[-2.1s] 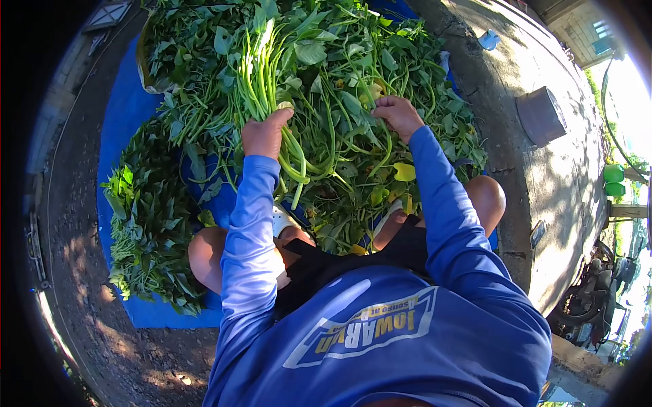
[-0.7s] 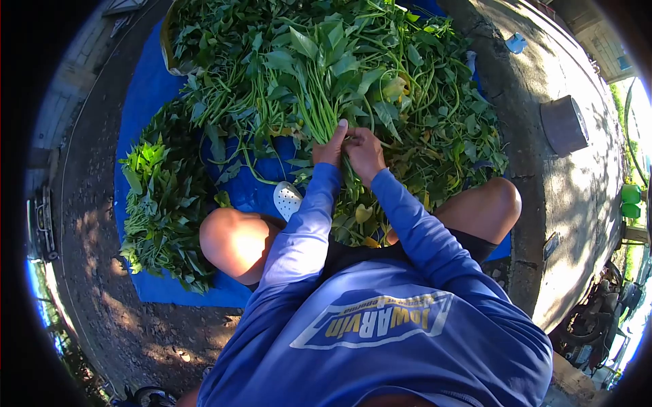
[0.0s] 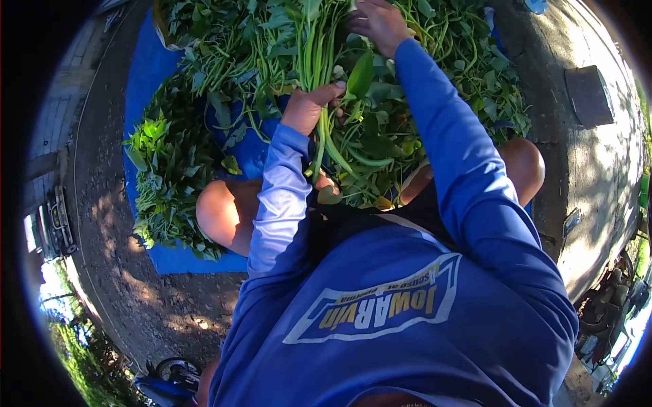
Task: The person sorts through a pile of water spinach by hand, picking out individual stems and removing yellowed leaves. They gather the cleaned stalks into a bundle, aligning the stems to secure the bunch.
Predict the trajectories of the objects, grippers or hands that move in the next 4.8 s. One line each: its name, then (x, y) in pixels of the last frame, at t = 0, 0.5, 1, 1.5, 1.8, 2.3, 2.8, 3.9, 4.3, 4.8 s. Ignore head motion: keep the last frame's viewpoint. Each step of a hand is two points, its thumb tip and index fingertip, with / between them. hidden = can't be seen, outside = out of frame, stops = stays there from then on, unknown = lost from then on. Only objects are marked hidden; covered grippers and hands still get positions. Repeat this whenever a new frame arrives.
bundle of water spinach: (317, 61) (286, 38) (259, 45) (268, 46) (267, 58) (276, 52) (294, 57) (233, 51) (234, 51) (243, 44)
water spinach stem: hidden hidden hidden (374, 54) (376, 41) outside hidden hidden hidden hidden
left hand: (340, 87)/(343, 90) (308, 41)/(306, 39) (285, 50)/(284, 55) (291, 59)/(291, 61) (291, 71)/(288, 71) (306, 70)/(305, 72) (320, 69)/(321, 76) (263, 54)/(254, 54) (265, 58)/(259, 60) (273, 55)/(268, 55)
right hand: (360, 5)/(360, 8) (358, 143)/(355, 125) (348, 139)/(347, 136) (382, 84)/(387, 81) (382, 60)/(381, 59) (383, 57)/(386, 39) (331, 113)/(328, 100) (368, 127)/(372, 121) (365, 79)/(368, 74) (357, 46)/(361, 44)

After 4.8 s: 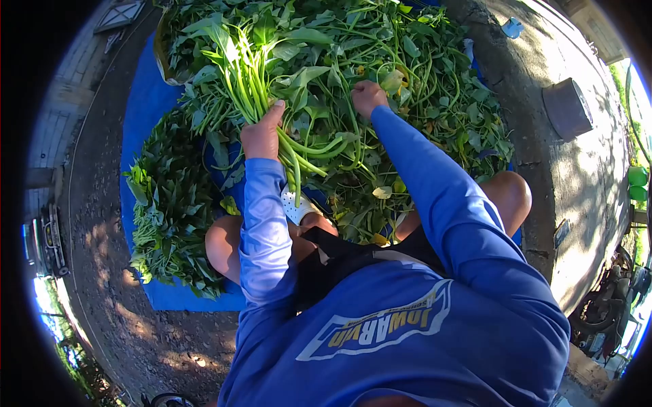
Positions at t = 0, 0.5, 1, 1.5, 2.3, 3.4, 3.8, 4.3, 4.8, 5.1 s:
bundle of water spinach: (252, 90) (250, 89) (243, 87) (276, 84) (316, 105) (319, 110) (317, 116) (327, 102) (323, 98) (313, 101)
water spinach stem: (348, 104) (353, 102) (356, 88) (369, 51) hidden hidden hidden hidden hidden hidden
left hand: (279, 102)/(274, 101) (277, 100)/(272, 100) (274, 103)/(269, 101) (307, 104)/(306, 108) (340, 122)/(340, 125) (334, 125)/(348, 131) (343, 133)/(341, 138) (355, 118)/(357, 120) (343, 117)/(347, 119) (336, 120)/(338, 120)
right hand: (352, 91)/(355, 89) (363, 83)/(361, 79) (357, 80)/(361, 73) (358, 35)/(365, 26) (359, 160)/(362, 147) (363, 157)/(360, 147) (362, 161)/(359, 153) (409, 170)/(409, 163) (412, 166)/(394, 155) (405, 173)/(401, 164)

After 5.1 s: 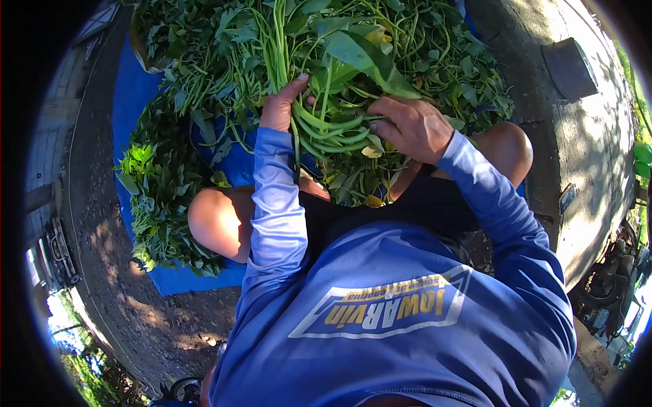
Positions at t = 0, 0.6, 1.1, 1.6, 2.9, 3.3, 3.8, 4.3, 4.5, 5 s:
bundle of water spinach: (278, 61) (272, 65) (259, 61) (291, 68) (292, 77) (297, 75) (195, 90) (206, 91) (213, 86) (269, 77)
water spinach stem: hidden hidden hidden hidden hidden hidden (338, 77) (340, 59) (346, 53) outside
left hand: (303, 77)/(308, 77) (300, 79)/(290, 76) (288, 71)/(286, 71) (319, 81)/(317, 81) (331, 95)/(326, 99) (329, 99)/(326, 101) (232, 90)/(222, 89) (239, 92)/(234, 91) (246, 89)/(242, 89) (294, 82)/(300, 83)
right hand: (383, 126)/(378, 116) (339, 132)/(316, 114) (375, 154)/(363, 139) (339, 119)/(337, 104) (318, 42)/(311, 43) (333, 72)/(324, 78) (366, 90)/(370, 82) (360, 77)/(356, 64) (365, 65)/(359, 54) outside

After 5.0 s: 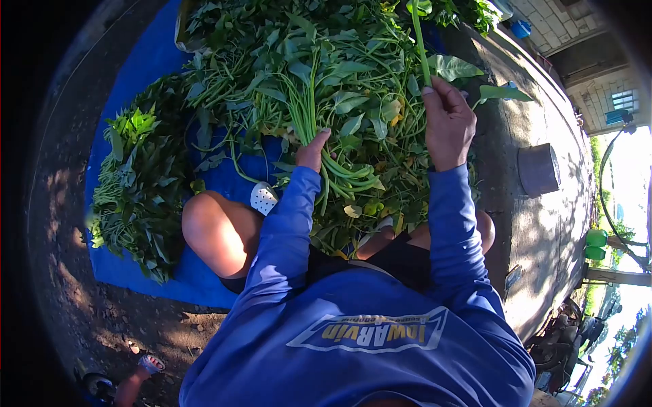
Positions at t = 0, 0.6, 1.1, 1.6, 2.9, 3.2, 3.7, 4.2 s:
bundle of water spinach: (305, 114) (312, 121) (293, 107) (304, 103) (311, 121) stops
left hand: (326, 129)/(326, 131) (332, 141)/(328, 144) (320, 136)/(316, 135) (326, 135)/(323, 138) (323, 138)/(331, 145) (328, 141)/(330, 146) (331, 140)/(325, 138) (328, 142)/(325, 142)
right hand: (426, 91)/(429, 82) (333, 162)/(336, 145) (393, 86)/(394, 82) (393, 76)/(394, 73) (335, 153)/(334, 147) (332, 166)/(330, 155) (335, 118)/(343, 113) (350, 180)/(349, 172)

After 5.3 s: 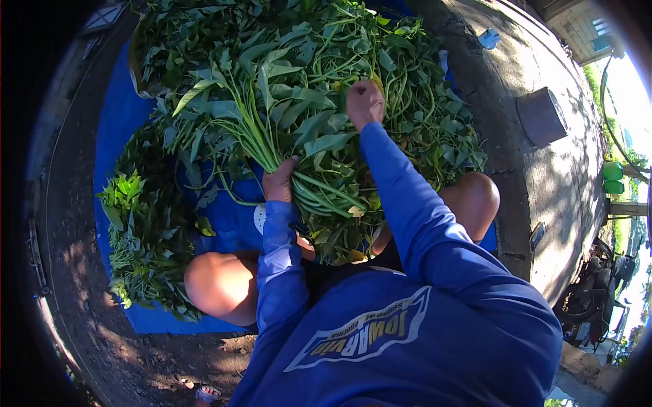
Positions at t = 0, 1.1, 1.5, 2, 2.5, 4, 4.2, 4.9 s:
bundle of water spinach: (260, 137) (277, 132) (281, 142) (273, 140) (178, 150) (275, 142) (274, 145) (255, 143)
water spinach stem: (371, 66) (364, 46) hidden hidden hidden hidden hidden hidden
left hand: (295, 160)/(287, 153) (309, 157)/(295, 148) (303, 156)/(307, 156) (300, 153)/(305, 151) (209, 151)/(203, 148) (286, 150)/(295, 152) (294, 155)/(303, 154) (285, 160)/(287, 153)
right hand: (342, 98)/(348, 91) (383, 116)/(385, 84) (343, 195)/(332, 179) (320, 218)/(326, 178) (333, 166)/(332, 158) (319, 181)/(313, 165) (318, 192)/(312, 176) (344, 202)/(341, 198)

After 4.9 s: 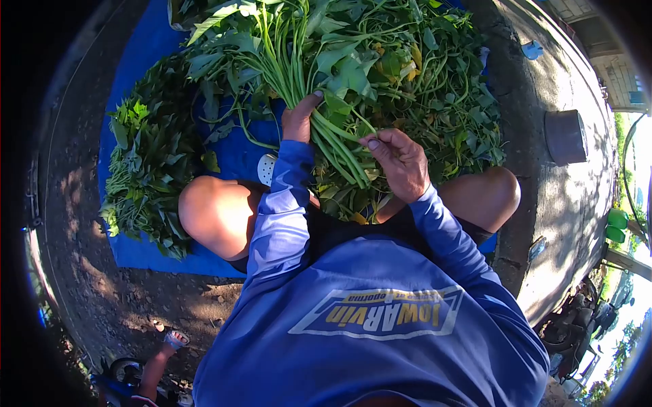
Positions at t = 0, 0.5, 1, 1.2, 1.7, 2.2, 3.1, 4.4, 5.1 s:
bundle of water spinach: (290, 73) (291, 69) (211, 77) (197, 84) (224, 75) (228, 72) (304, 67) (308, 82) (299, 86)
water spinach stem: hidden hidden (345, 100) (344, 104) (341, 87) (362, 62) outside outside hidden
left hand: (317, 95)/(320, 90) (316, 89)/(322, 86) (245, 77)/(233, 74) (232, 81)/(217, 77) (256, 84)/(244, 77) (259, 85)/(250, 77) (323, 101)/(320, 95) (324, 102)/(325, 102) (326, 111)/(326, 111)
right hand: (371, 144)/(368, 140) (398, 129)/(394, 129) (398, 130)/(394, 126) (352, 134)/(355, 127) (351, 107)/(350, 103) (375, 80)/(369, 72) (409, 37)/(415, 31) (435, 24)/(440, 12) (334, 103)/(333, 86)

